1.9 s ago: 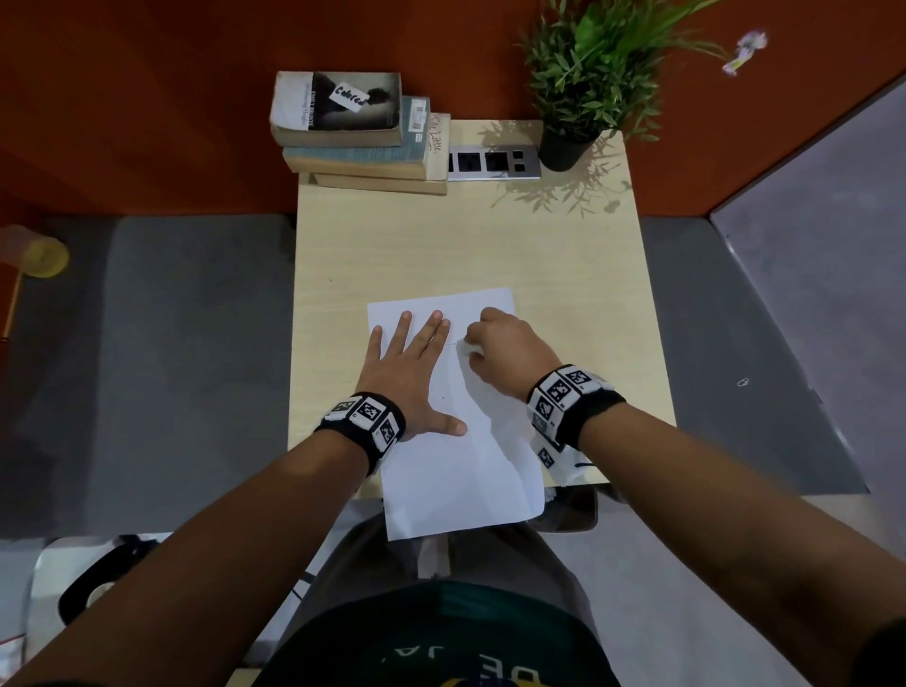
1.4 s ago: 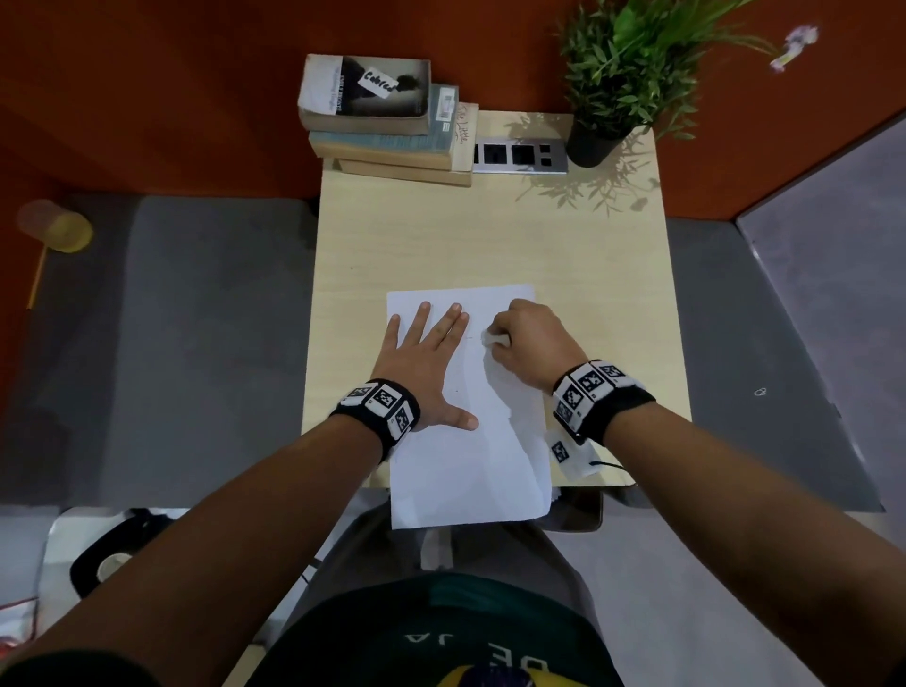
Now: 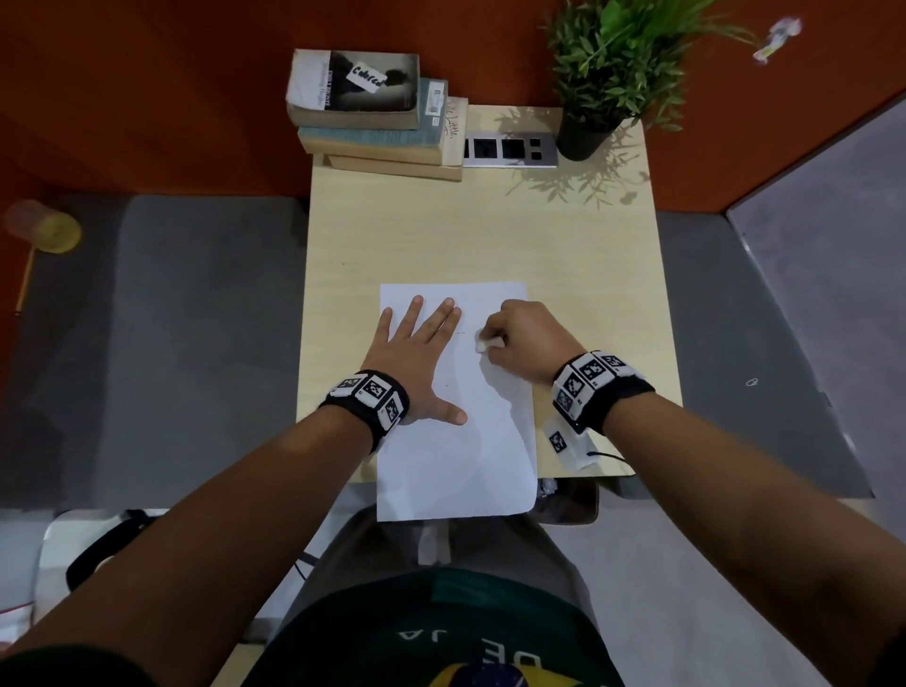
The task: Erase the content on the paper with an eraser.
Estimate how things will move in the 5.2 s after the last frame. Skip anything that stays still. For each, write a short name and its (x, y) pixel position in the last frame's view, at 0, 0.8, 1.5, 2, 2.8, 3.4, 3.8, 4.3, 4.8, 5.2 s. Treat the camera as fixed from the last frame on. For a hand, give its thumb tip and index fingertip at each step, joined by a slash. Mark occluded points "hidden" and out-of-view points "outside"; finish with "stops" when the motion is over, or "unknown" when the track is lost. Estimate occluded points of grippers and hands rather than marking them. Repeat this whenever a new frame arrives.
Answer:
small white eraser: (488, 343) (487, 348) (495, 359) (496, 369) (499, 357) (500, 360) (485, 368) (501, 364) (490, 347) (486, 349)
white sheet of paper: (456, 398) (455, 398) (456, 402) (456, 402) (457, 401) (457, 399) (457, 398) (445, 391) stops
right hand: (497, 347)/(488, 348) (493, 359)/(488, 353) (498, 367)/(496, 369) (500, 375)/(496, 374) (506, 362)/(505, 366) (505, 364)/(505, 369) (492, 374)/(487, 372) (504, 371)/(501, 367) (494, 354)/(488, 345) (492, 355)/(485, 348)

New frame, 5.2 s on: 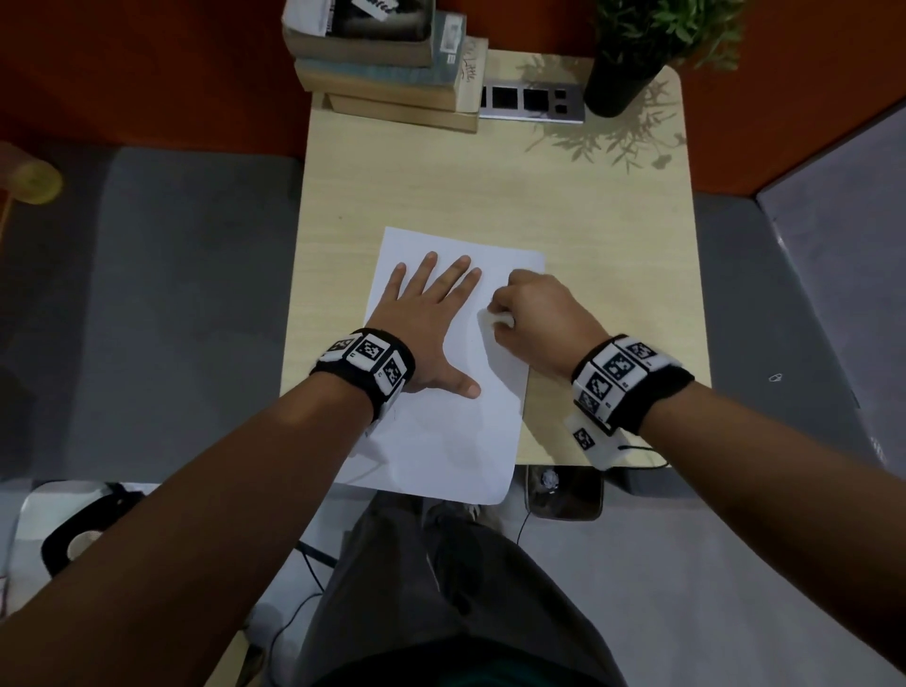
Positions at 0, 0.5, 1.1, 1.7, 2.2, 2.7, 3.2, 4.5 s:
small white eraser: (497, 317) (504, 307) (519, 326) (512, 313) (504, 346) (528, 324) (506, 349) (527, 318)
left hand: (480, 390)/(473, 270) (480, 390)/(480, 272) (464, 390)/(485, 271) (484, 392)/(480, 275) (484, 392)/(479, 274) (483, 393)/(480, 275) (485, 393)/(479, 276) (514, 395)/(496, 282)
right hand: (503, 324)/(496, 317) (513, 312)/(503, 310) (526, 333)/(522, 335) (518, 322)/(512, 313) (518, 358)/(517, 359) (541, 333)/(542, 338) (518, 360)/(515, 357) (534, 329)/(536, 332)

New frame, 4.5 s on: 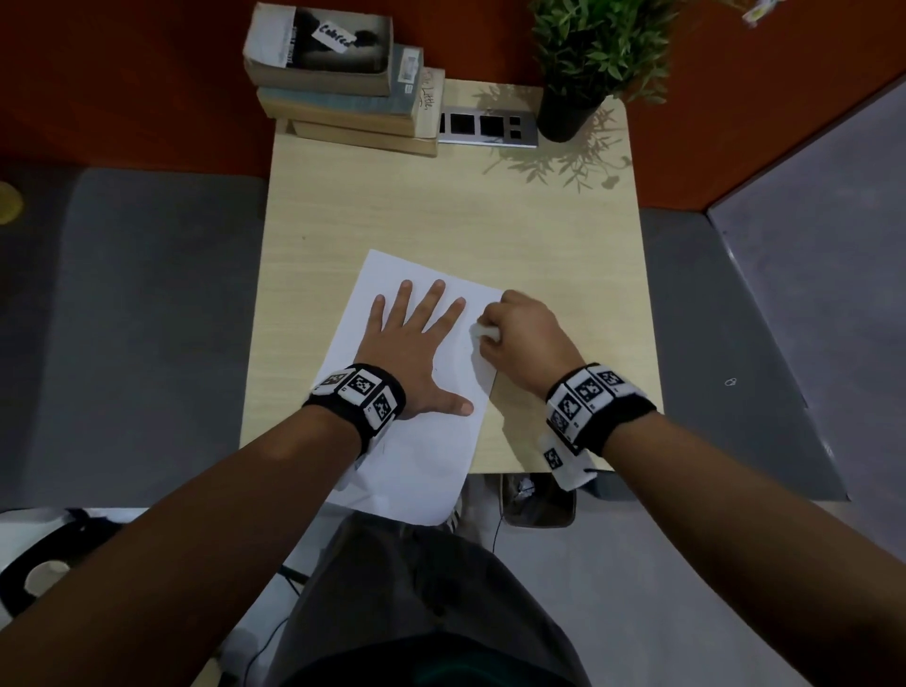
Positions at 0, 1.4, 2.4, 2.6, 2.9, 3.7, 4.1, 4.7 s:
small white eraser: (486, 331) (512, 333) (487, 345) (499, 330) (493, 337) (489, 342) (567, 338) (462, 428)
white sheet of paper: (408, 382) (406, 382) (400, 381) (398, 381) (399, 382) (400, 381) (417, 384) (444, 360)
left hand: (475, 405)/(456, 297) (474, 406)/(456, 297) (491, 388)/(465, 291) (489, 388)/(461, 289) (488, 388)/(461, 291) (488, 386)/(461, 290) (440, 375)/(407, 267) (404, 397)/(370, 310)
right hand: (492, 342)/(494, 345) (522, 340)/(522, 348) (497, 354)/(497, 352) (510, 340)/(513, 341) (505, 344)/(505, 344) (500, 349)/(499, 347) (566, 345)/(566, 333) (464, 434)/(458, 429)

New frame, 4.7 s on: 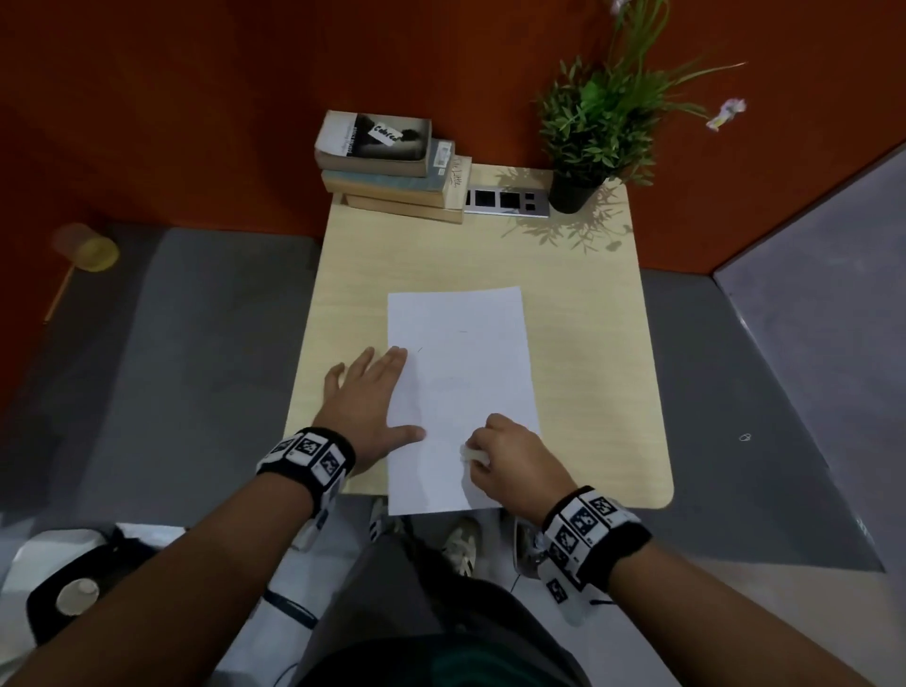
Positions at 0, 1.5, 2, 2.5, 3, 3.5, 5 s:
small white eraser: (474, 455) (413, 380) (416, 383) (430, 362) (410, 387) (424, 361) (436, 382)
right hand: (476, 460)/(471, 456) (421, 384)/(421, 385) (428, 387)/(431, 391) (435, 369)/(436, 372) (418, 394)/(418, 396) (430, 366)/(432, 370) (439, 387)/(438, 383)

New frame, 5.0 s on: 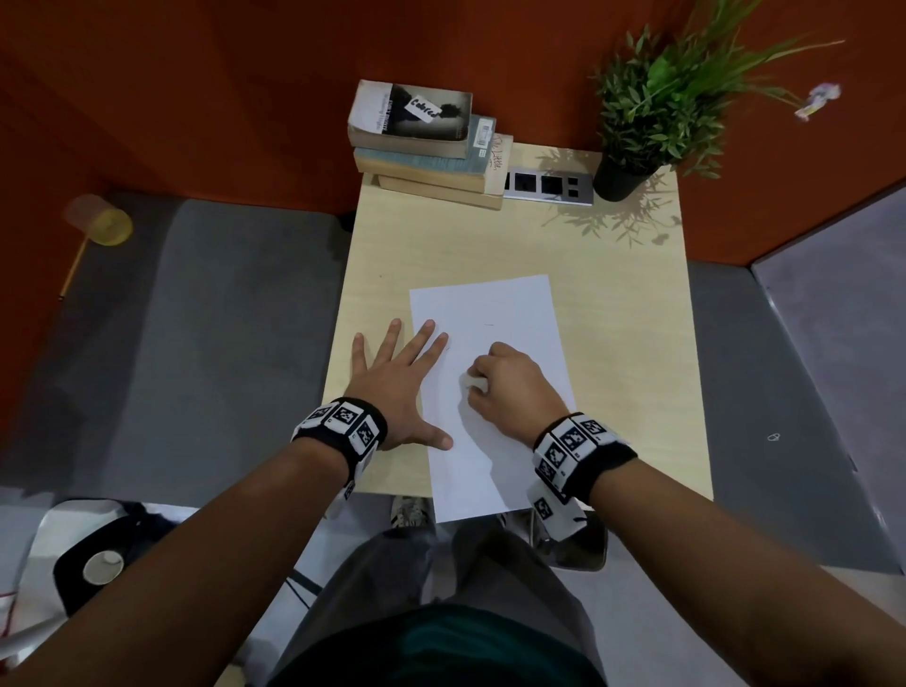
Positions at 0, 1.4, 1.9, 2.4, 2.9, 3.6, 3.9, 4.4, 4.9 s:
small white eraser: (474, 381) (464, 406) (476, 370) (485, 360) (485, 393) (466, 404) (461, 398) (470, 393) (483, 375)
right hand: (478, 387)/(476, 383) (481, 409)/(481, 412) (485, 379)/(484, 379) (489, 371)/(488, 372) (489, 399)/(487, 394) (483, 409)/(483, 412) (481, 399)/(481, 403) (487, 398)/(487, 401) (498, 383)/(496, 382)

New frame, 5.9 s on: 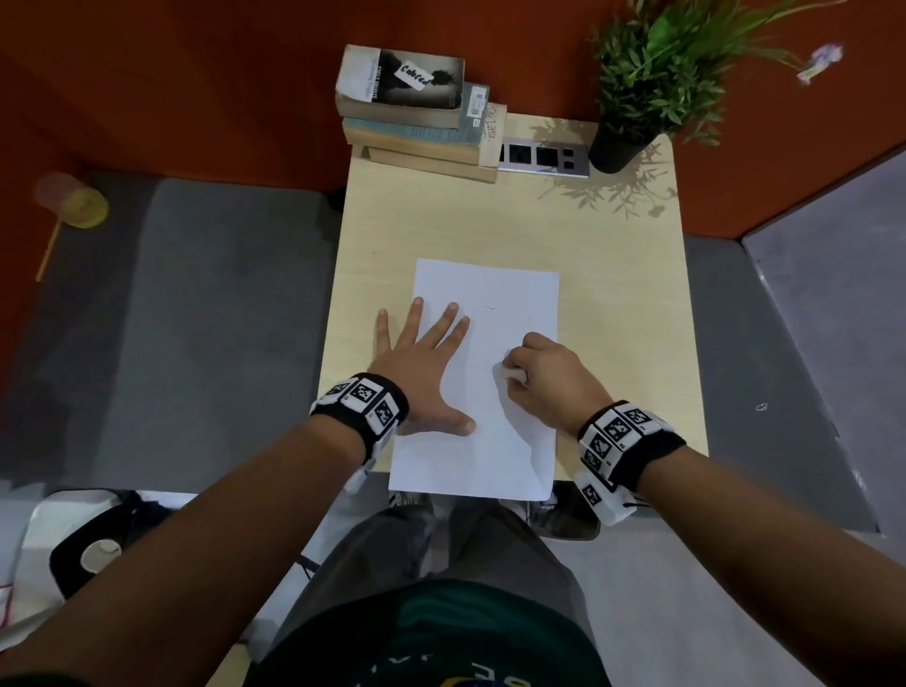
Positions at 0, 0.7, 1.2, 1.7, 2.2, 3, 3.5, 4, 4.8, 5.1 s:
small white eraser: (511, 373) (476, 385) (483, 357) (469, 381) (490, 362) (504, 346) (524, 387) (499, 361) (504, 364) (520, 347)
left hand: (472, 426)/(461, 317) (476, 429)/(460, 319) (476, 429)/(460, 318) (475, 430)/(460, 319) (475, 429)/(460, 318) (475, 430)/(459, 319) (474, 428)/(468, 318) (487, 428)/(480, 321) stops
right hand: (521, 382)/(517, 381) (491, 390)/(489, 391) (499, 360)/(495, 363) (488, 388)/(485, 391) (504, 371)/(501, 370) (511, 354)/(510, 353) (528, 398)/(524, 392) (506, 370)/(499, 364) (514, 372)/(512, 369) (525, 358)/(523, 351)

